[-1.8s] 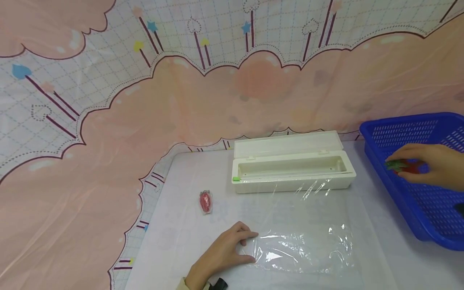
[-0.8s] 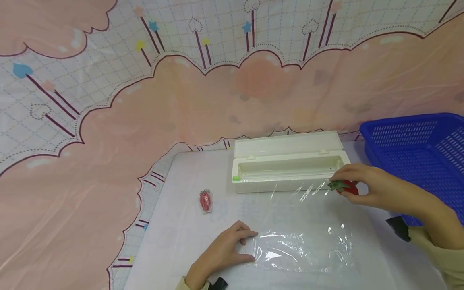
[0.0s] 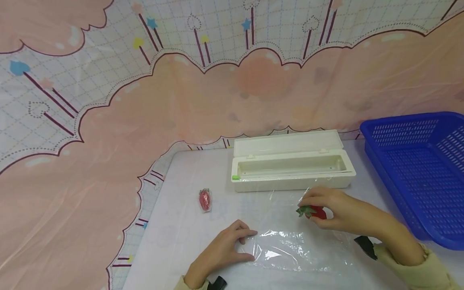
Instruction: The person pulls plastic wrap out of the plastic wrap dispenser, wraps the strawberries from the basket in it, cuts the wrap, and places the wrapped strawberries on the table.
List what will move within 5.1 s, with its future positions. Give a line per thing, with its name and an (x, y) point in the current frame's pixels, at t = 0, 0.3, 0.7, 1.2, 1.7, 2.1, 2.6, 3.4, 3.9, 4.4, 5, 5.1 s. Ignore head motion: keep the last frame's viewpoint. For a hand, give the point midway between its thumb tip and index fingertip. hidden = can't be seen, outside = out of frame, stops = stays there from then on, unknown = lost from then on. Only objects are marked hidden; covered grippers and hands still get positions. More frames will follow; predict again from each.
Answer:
red strawberry with green leaves: (313, 213) (304, 220) (295, 232) (290, 239) (289, 243) (289, 244) (292, 245) stops
clear plastic wrap sheet: (302, 238) (302, 240) (299, 247) (299, 255) (299, 258) (299, 258) (300, 259) (300, 238) stops
left hand: (251, 245) (251, 245) (251, 246) (251, 245) (251, 245) (251, 245) (251, 245) (251, 245) (250, 248) (245, 259) (241, 262) (241, 262)
right hand: (301, 215) (292, 222) (282, 235) (277, 242) (278, 248) (279, 249) (284, 246) (318, 241) (331, 251) (338, 262) stops

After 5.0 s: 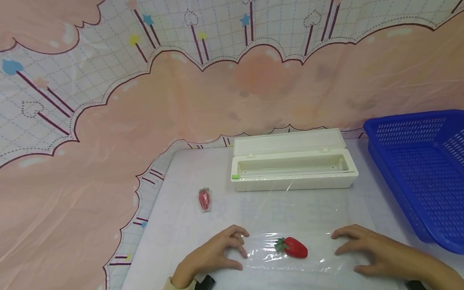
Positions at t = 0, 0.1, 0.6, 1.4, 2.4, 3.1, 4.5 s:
red strawberry with green leaves: (293, 247) (293, 247) (293, 247) (292, 241) (296, 226) (295, 222) (296, 219)
clear plastic wrap sheet: (297, 238) (297, 238) (298, 238) (295, 232) (293, 222) (291, 219) (291, 216)
left hand: (241, 263) (240, 264) (239, 262) (237, 252) (237, 226) (239, 217) (238, 217)
right hand: (339, 263) (339, 263) (343, 264) (342, 252) (337, 224) (333, 218) (333, 215)

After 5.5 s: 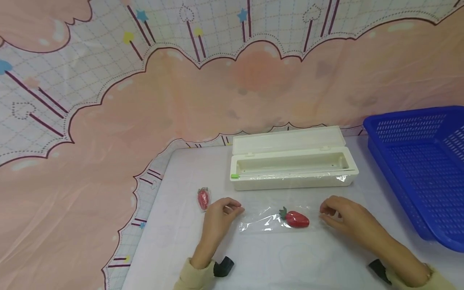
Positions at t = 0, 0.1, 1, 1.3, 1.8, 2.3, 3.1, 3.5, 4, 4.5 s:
red strawberry with green leaves: (296, 218) (296, 218) (295, 219) (295, 218) (294, 213) (293, 208) (294, 203) (295, 202) (292, 201) (285, 203)
clear plastic wrap sheet: (290, 215) (290, 215) (294, 212) (295, 210) (294, 207) (294, 203) (296, 200) (297, 199) (294, 201) (298, 201)
left hand: (239, 209) (244, 210) (287, 222) (286, 220) (285, 214) (282, 205) (288, 201) (288, 200) (286, 198) (257, 194)
right hand: (316, 216) (311, 217) (295, 223) (295, 221) (295, 214) (293, 207) (294, 201) (295, 200) (284, 198) (267, 205)

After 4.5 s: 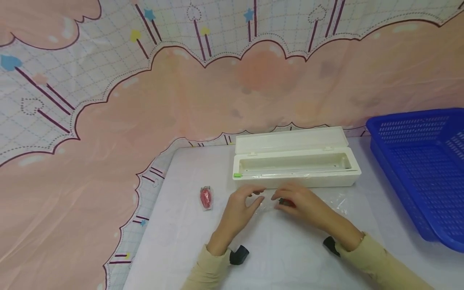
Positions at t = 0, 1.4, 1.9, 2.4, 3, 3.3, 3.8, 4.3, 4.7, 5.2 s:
clear plastic wrap sheet: (301, 201) (312, 197) stops
green slide cutter: (238, 175) (238, 175) (240, 174) (242, 175) (251, 174) (253, 173) (258, 173) (260, 173) (262, 173) (267, 173)
left hand: (260, 193) (233, 177) (234, 176) (238, 175) (246, 174) (248, 174) (252, 174) (255, 173) (257, 173) (262, 172)
right hand: (269, 204) (261, 212) stops

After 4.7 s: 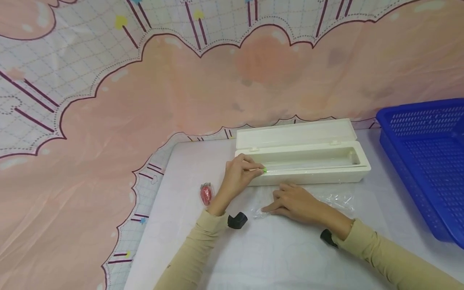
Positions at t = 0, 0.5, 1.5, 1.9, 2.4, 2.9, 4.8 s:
clear plastic wrap sheet: (319, 197) (319, 196) (319, 196) (319, 196) (319, 198) (318, 198) (330, 201)
green slide cutter: (264, 170) (269, 170) (274, 169) (273, 169) (273, 170) (273, 170) (326, 169)
left hand: (259, 170) (264, 170) (269, 169) (269, 170) (267, 171) (267, 170) (320, 169)
right hand: (261, 212) (261, 211) (261, 212) (261, 211) (258, 210) (258, 209) (263, 199)

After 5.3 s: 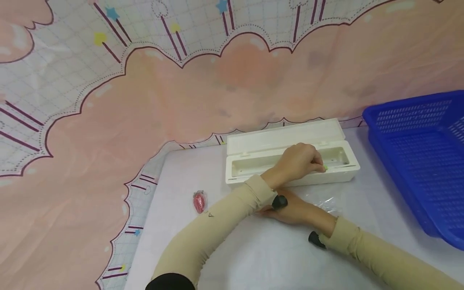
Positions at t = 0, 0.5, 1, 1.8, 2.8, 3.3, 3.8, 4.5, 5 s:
clear plastic wrap sheet: (320, 201) (325, 200) (327, 201) (318, 198) (317, 197) (315, 198) (311, 199) (306, 200) (305, 200)
green slide cutter: (325, 168) (346, 165) (354, 163) (349, 163) stops
left hand: (319, 170) (340, 168) (346, 164) (313, 166) (267, 193) (260, 207) (254, 201) (243, 197) (239, 199)
right hand: (252, 210) (254, 206) (259, 207) (259, 210) (252, 215) (257, 217) (253, 221) stops

